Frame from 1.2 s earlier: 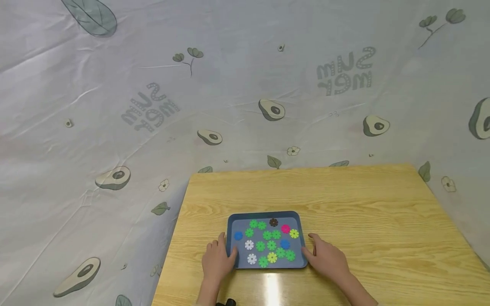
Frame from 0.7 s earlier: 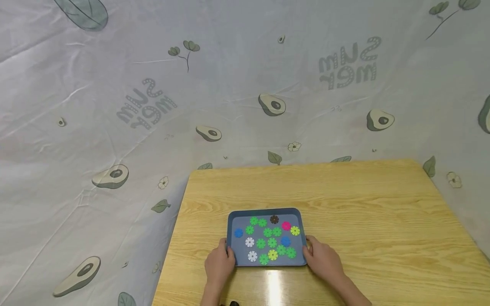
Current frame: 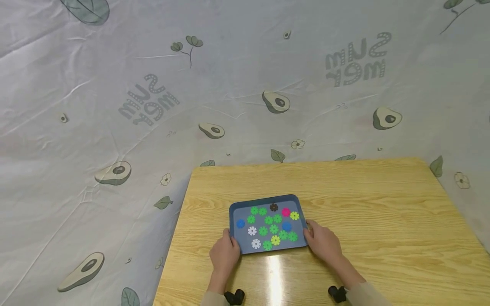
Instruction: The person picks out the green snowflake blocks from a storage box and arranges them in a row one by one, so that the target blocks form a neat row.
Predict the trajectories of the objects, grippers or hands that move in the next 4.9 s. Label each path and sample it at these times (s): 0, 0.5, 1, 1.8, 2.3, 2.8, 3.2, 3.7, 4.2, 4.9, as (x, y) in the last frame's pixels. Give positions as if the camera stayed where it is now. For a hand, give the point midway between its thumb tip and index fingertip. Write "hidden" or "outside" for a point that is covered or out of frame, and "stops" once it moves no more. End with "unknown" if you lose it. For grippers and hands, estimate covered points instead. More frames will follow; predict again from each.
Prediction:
green snowflake block: (274, 229) (274, 229) (274, 229) (270, 225) (274, 210) (294, 195) (304, 198) (305, 202) stops
right hand: (310, 225) (304, 216) (279, 225) (278, 228) (283, 210) (302, 195) (312, 197) (312, 202) stops

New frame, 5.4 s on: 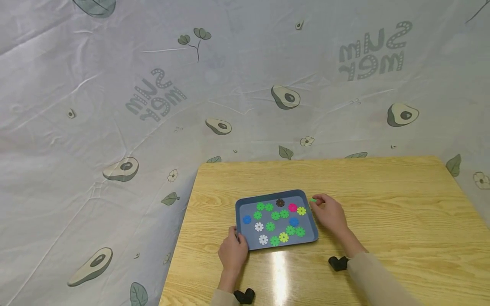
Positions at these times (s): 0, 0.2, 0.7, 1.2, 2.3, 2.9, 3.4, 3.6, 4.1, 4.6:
green snowflake block: (270, 226) (270, 226) (270, 226) (270, 226) (270, 227) (269, 227) (271, 222) (273, 218) (283, 202) (297, 195)
right hand: (316, 200) (307, 200) (284, 218) (275, 226) (276, 228) (275, 228) (276, 222) (278, 217) (289, 202) (303, 194)

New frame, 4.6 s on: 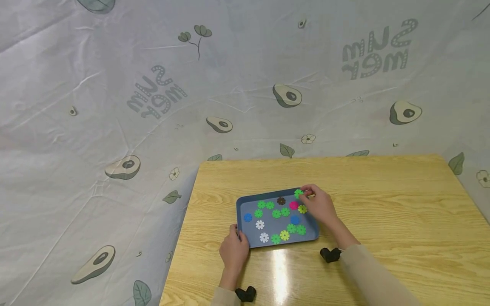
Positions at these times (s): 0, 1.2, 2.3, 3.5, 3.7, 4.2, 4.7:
green snowflake block: (299, 194) (326, 197) stops
right hand: (305, 193) (331, 195) (334, 200) (307, 197) (300, 201) (285, 222) (280, 235)

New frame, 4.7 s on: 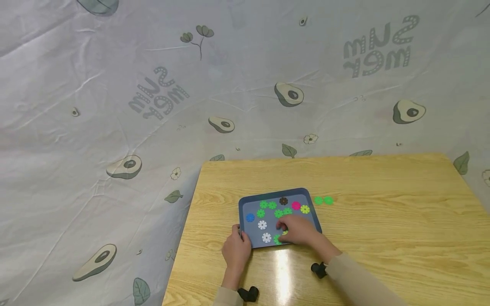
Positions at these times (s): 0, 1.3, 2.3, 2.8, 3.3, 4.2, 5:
green snowflake block: (277, 239) (277, 238) (281, 225) (289, 209) (305, 201) (335, 195) (338, 200)
right hand: (283, 235) (282, 239) (285, 223) (295, 207) (312, 199) (342, 192) (345, 198)

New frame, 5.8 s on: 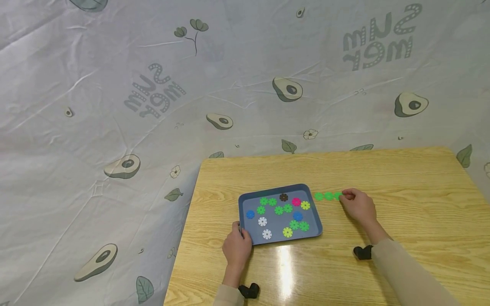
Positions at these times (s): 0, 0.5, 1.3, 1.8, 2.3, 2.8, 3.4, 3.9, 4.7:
green snowflake block: (295, 224) (295, 224) (295, 224) (295, 224) (295, 224) (295, 224) (295, 224) (295, 222) (311, 198)
right hand: (345, 195) (337, 193) (314, 199) (302, 211) (295, 218) (295, 223) (298, 224) (298, 223) (317, 197)

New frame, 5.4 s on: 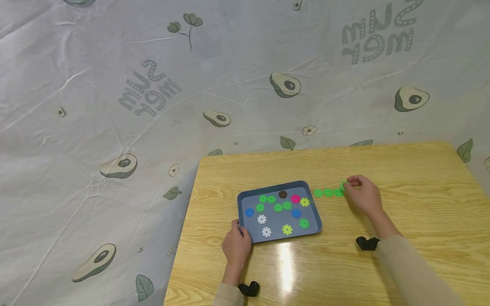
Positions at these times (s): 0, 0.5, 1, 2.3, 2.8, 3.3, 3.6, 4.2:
right hand: (350, 182) (354, 186) (352, 189) (346, 192) (324, 203) (311, 215) (308, 218) (307, 223)

